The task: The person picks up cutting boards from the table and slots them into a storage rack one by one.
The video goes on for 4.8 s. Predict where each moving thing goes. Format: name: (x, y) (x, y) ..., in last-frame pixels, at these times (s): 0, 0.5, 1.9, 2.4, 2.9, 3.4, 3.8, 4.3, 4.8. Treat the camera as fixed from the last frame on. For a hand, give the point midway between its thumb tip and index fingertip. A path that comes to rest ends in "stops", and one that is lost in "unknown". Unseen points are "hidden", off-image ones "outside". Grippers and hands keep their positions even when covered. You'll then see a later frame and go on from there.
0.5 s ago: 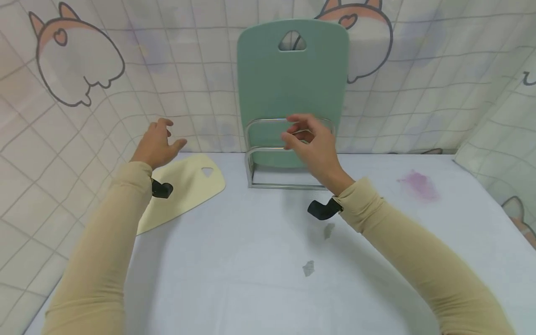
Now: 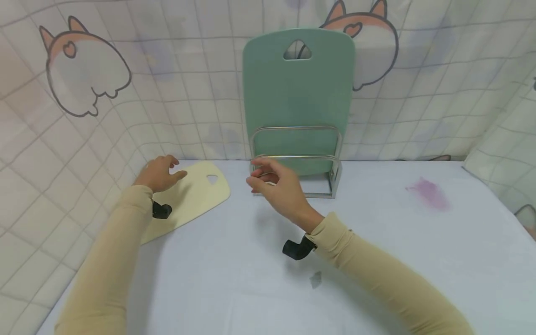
cream cutting board: (176, 201) (176, 201) (180, 203) (181, 204) (182, 206) (185, 207) stops
left hand: (185, 168) (181, 177) (179, 181) (179, 182) (179, 183) (177, 186) stops
right hand: (250, 172) (233, 188) (223, 201) (226, 201) (223, 204) (218, 209) stops

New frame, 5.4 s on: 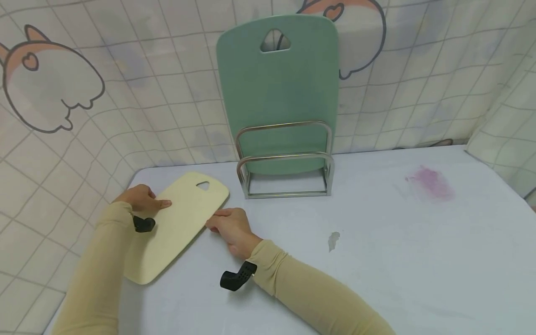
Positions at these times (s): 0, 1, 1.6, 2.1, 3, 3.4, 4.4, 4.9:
left hand: (165, 200) (165, 200) (165, 201) (163, 201) (163, 202) (164, 204) (159, 209) (158, 212)
right hand: (210, 218) (212, 217) (212, 217) (212, 217) (215, 216) (217, 214) (219, 211) (219, 208)

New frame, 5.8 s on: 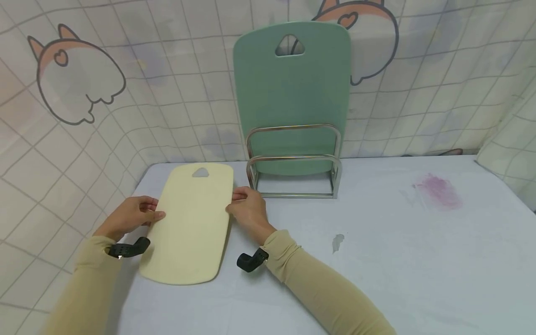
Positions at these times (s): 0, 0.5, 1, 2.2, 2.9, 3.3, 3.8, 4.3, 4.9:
cream cutting board: (188, 221) (190, 219) (190, 217) (186, 215) (184, 213) (183, 212) (182, 210) (181, 207) (178, 201)
left hand: (167, 208) (167, 207) (164, 206) (159, 191) (154, 189) (152, 188) (149, 186) (146, 184) (142, 183)
right hand: (230, 200) (232, 197) (232, 194) (227, 191) (227, 189) (227, 188) (226, 187) (225, 186) (224, 181)

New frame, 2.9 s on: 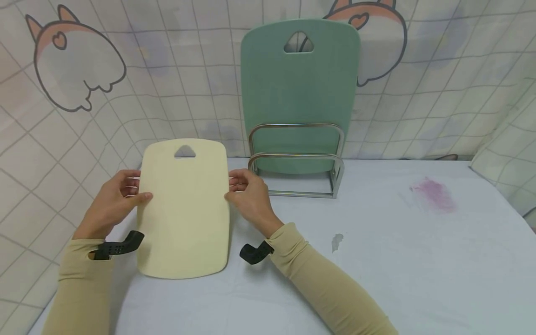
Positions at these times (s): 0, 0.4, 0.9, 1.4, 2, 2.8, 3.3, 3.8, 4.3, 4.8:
cream cutting board: (184, 208) (183, 208) (182, 205) (182, 202) (179, 196) (176, 185) (174, 181) (174, 179) stops
left hand: (153, 183) (151, 181) (148, 180) (146, 178) (142, 176) (138, 169) stops
right hand: (229, 185) (229, 184) (228, 183) (228, 182) (227, 177) (227, 171) (226, 169) (225, 166) stops

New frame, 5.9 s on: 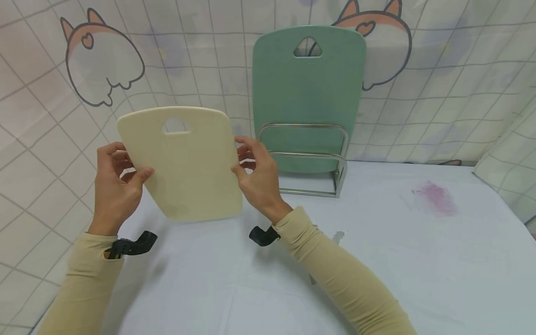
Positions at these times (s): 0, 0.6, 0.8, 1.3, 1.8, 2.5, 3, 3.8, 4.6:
cream cutting board: (186, 167) (186, 162) (184, 159) (182, 153) (185, 149) (183, 141) (182, 134) (187, 130) (195, 124)
left hand: (146, 158) (145, 154) (143, 151) (143, 146) (145, 142) (143, 135) (142, 130) (146, 126) (156, 120)
right hand: (235, 154) (236, 150) (235, 148) (234, 142) (236, 138) (236, 130) (236, 124) (239, 120) (248, 115)

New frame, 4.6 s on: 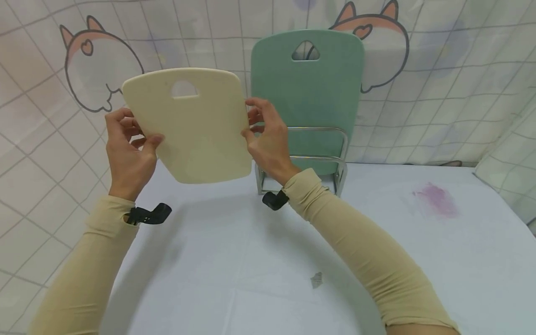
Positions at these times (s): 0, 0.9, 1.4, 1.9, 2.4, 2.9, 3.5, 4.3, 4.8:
cream cutting board: (194, 128) (206, 122) (212, 120) (213, 119) (217, 118) (221, 119) (229, 120) (236, 121) (242, 120)
left hand: (155, 125) (168, 119) (174, 117) (177, 116) (180, 114) (184, 116) (192, 116) (198, 116) (203, 116)
right hand: (247, 118) (257, 114) (263, 113) (265, 112) (268, 111) (272, 112) (279, 113) (285, 114) (290, 114)

